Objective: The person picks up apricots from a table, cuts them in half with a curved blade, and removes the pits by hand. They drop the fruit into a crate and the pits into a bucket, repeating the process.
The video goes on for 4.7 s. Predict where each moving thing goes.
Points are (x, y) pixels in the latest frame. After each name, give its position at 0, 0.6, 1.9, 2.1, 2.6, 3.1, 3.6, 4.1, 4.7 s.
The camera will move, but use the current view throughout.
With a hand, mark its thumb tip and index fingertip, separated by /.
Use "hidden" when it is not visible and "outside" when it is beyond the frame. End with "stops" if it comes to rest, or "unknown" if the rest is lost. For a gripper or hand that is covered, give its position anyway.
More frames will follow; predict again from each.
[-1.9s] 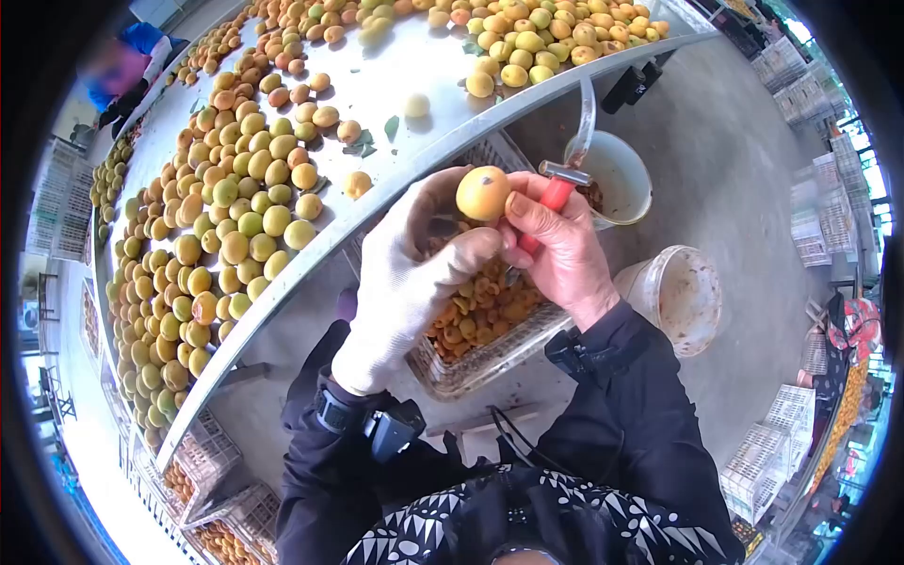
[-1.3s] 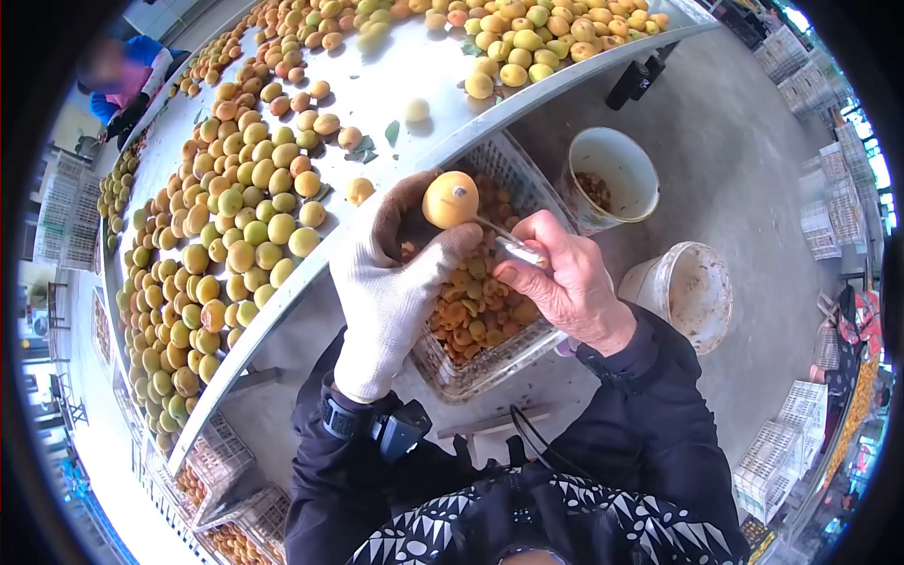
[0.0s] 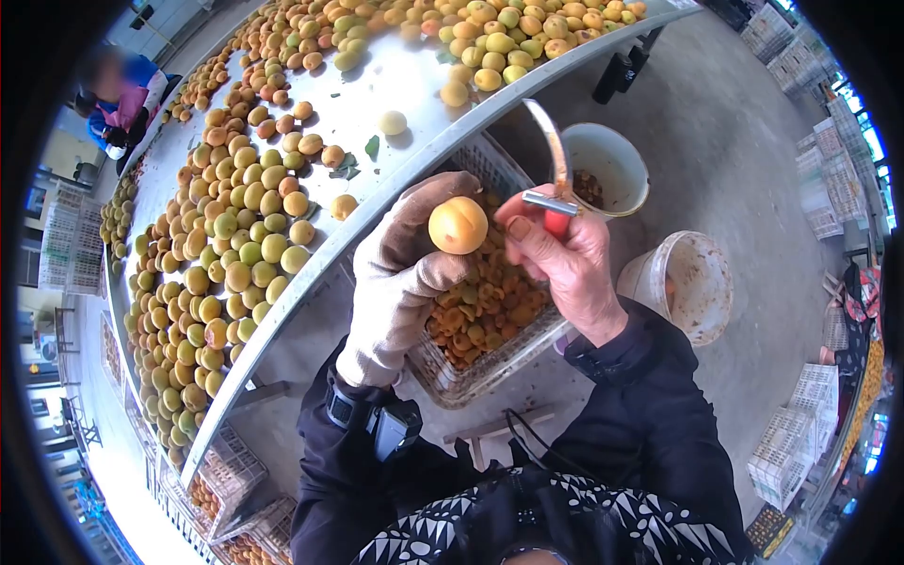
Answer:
curved knife with red handle: (558, 206) (537, 206) (485, 221) (452, 191) (467, 203) (482, 256) (468, 266) (459, 266) (455, 260)
orange apricot: (458, 225) (471, 227) (396, 209) (380, 206) (365, 213) (396, 212) (392, 217) (395, 226) (403, 217)
left hand: (471, 270)/(455, 182) (494, 267)/(462, 195) (416, 232)/(385, 190) (395, 221)/(370, 190) (381, 231)/(357, 197) (415, 236)/(381, 192) (411, 242)/(377, 192) (414, 249)/(372, 204) (393, 220)/(408, 210)
right hand: (517, 219)/(515, 216) (489, 230)/(476, 211) (477, 232)/(479, 248) (454, 184)/(446, 222) (462, 202)/(460, 230) (466, 275)/(477, 263) (455, 284)/(466, 269) (449, 286)/(465, 270) (447, 285)/(467, 269)

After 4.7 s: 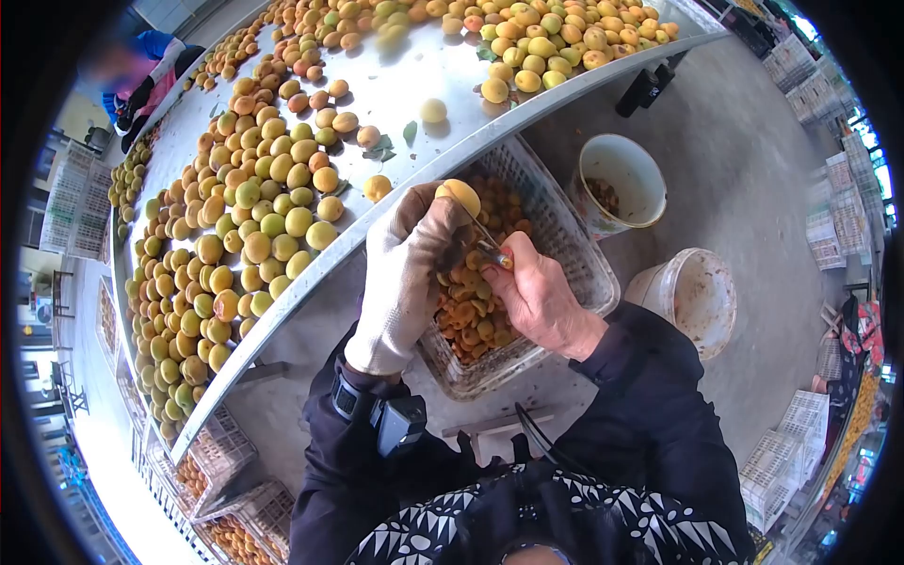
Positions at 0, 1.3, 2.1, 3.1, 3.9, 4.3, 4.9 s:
curved knife with red handle: (496, 250) (498, 242) (507, 238) (550, 203) (492, 189) (474, 203) (550, 174)
orange apricot: (456, 201) (467, 190) (480, 195) (472, 204) hidden hidden (449, 206)
left hand: (451, 201)/(458, 195) (449, 175)/(462, 187) (469, 176)/(488, 205) (456, 177)/(470, 186) (448, 179)/(481, 186) (446, 198)/(476, 213) (416, 175)/(475, 192)
right hand: (485, 274)/(506, 260) (491, 262)/(511, 258) (500, 257)/(523, 250) (518, 215)/(531, 222) (471, 188)/(500, 204) (459, 208)/(487, 216) (528, 182)/(529, 196)

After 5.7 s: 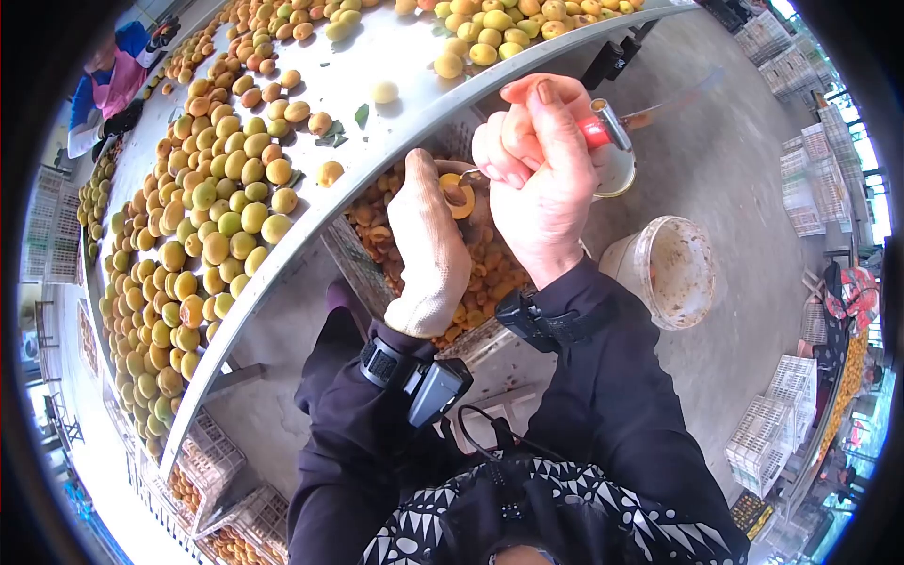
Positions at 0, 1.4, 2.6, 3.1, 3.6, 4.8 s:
curved knife with red handle: (602, 129) (572, 138) (463, 189) (513, 172) (639, 116) (516, 152)
left hand: (412, 153)/(451, 172) (461, 176)/(460, 184) (441, 150)/(461, 173) (464, 167)/(445, 173) (502, 198)/(493, 179) (270, 157)/(256, 147)
right hand: (543, 91)/(527, 97) (541, 101)/(527, 118) (462, 200)/(478, 179) (527, 185)/(525, 176) (623, 119)/(626, 115) (484, 174)/(483, 162)

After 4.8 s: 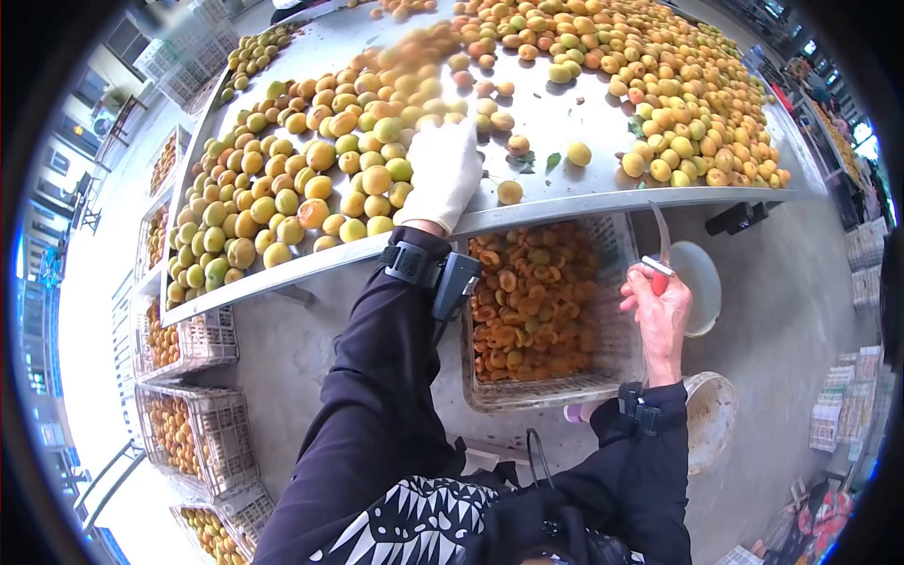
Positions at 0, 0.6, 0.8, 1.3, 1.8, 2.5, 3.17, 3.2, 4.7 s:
curved knife with red handle: (660, 270) (664, 269) (683, 262) (707, 289) (669, 275) (616, 284) (593, 276) (593, 275) (598, 271)
yellow apricot: hidden (602, 197) (624, 243) (639, 260) (618, 231) (598, 212) (589, 217) (588, 216) (597, 213)
left hand: (476, 146)/(469, 130) (603, 209)/(595, 156) (631, 265)/(624, 194) (644, 289)/(634, 232) (630, 259)/(614, 209) (610, 237)/(592, 182) (596, 225)/(585, 194) (595, 222)/(585, 195) (621, 225)/(600, 203)
right hand: (631, 272)/(633, 262) (627, 262)/(619, 257) (661, 260)/(639, 246) (653, 279)/(657, 242) (642, 268)/(639, 250) (602, 288)/(612, 286) (580, 284)/(595, 283) stops

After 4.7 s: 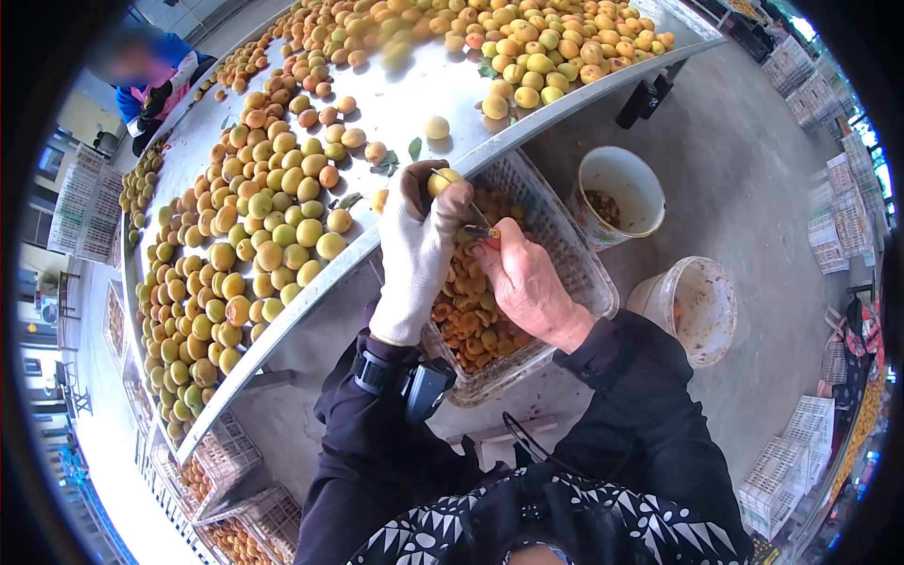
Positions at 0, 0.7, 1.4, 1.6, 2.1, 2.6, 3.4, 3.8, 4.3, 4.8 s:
curved knife with red handle: (483, 234) (490, 237) (495, 231) (500, 231) (495, 231) (524, 219) (498, 185) (490, 198) (488, 220) (500, 202)
yellow apricot: (445, 184) (461, 191) (463, 190) (470, 191) (452, 187) (437, 188) hidden hidden hidden hidden
left hand: (465, 184)/(444, 172) (448, 174)/(459, 194) (446, 176)/(465, 198) (447, 167)/(471, 193) (425, 170)/(444, 178) (403, 163)/(434, 166) (466, 185)/(480, 184) (460, 196)/(485, 201) (472, 217)/(496, 234) (469, 202)/(498, 215)
right hand: (476, 251)/(494, 244) (482, 253)/(500, 249) (490, 247)/(511, 243) (491, 249)/(512, 245) (488, 246)/(510, 243) (496, 227)/(517, 237) (477, 188)/(497, 199) (469, 205)/(495, 210) (473, 228)/(495, 229) (484, 209)/(501, 214)

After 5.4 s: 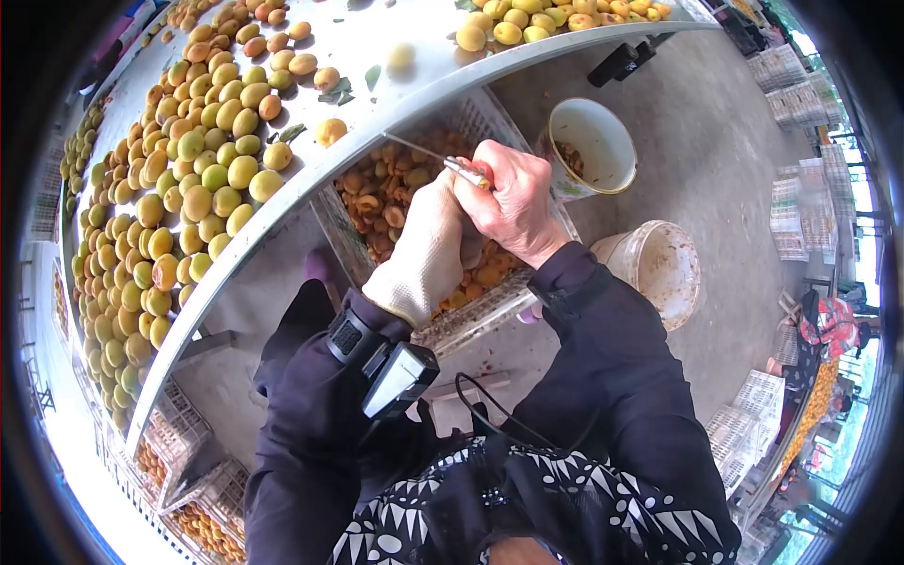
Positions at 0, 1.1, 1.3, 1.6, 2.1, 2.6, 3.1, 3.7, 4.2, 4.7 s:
curved knife with red handle: (466, 172) (464, 192) (463, 224) (493, 148) (535, 125) (547, 123) (526, 128) (542, 138) (545, 128) (532, 138)
yellow apricot: hidden hidden hidden (461, 200) (474, 149) (487, 159) (479, 148) (478, 168) (483, 156) (473, 178)
left hand: (462, 166)/(480, 192) (459, 183)/(471, 210) (457, 206)/(468, 231) (462, 172)/(474, 191) (419, 133)/(450, 145) (454, 130)/(459, 123) (476, 140)/(478, 141) (459, 152)/(475, 150) (507, 187)/(483, 133) (516, 209)/(475, 154)
right hand: (455, 172)/(483, 179) (453, 193)/(481, 195) (454, 208)/(475, 212) (463, 164)/(480, 167) (496, 139)/(483, 145) (506, 140)/(505, 150) (497, 139)/(493, 148) (495, 153)/(488, 164) (507, 138)/(501, 157) (501, 151)/(491, 172)

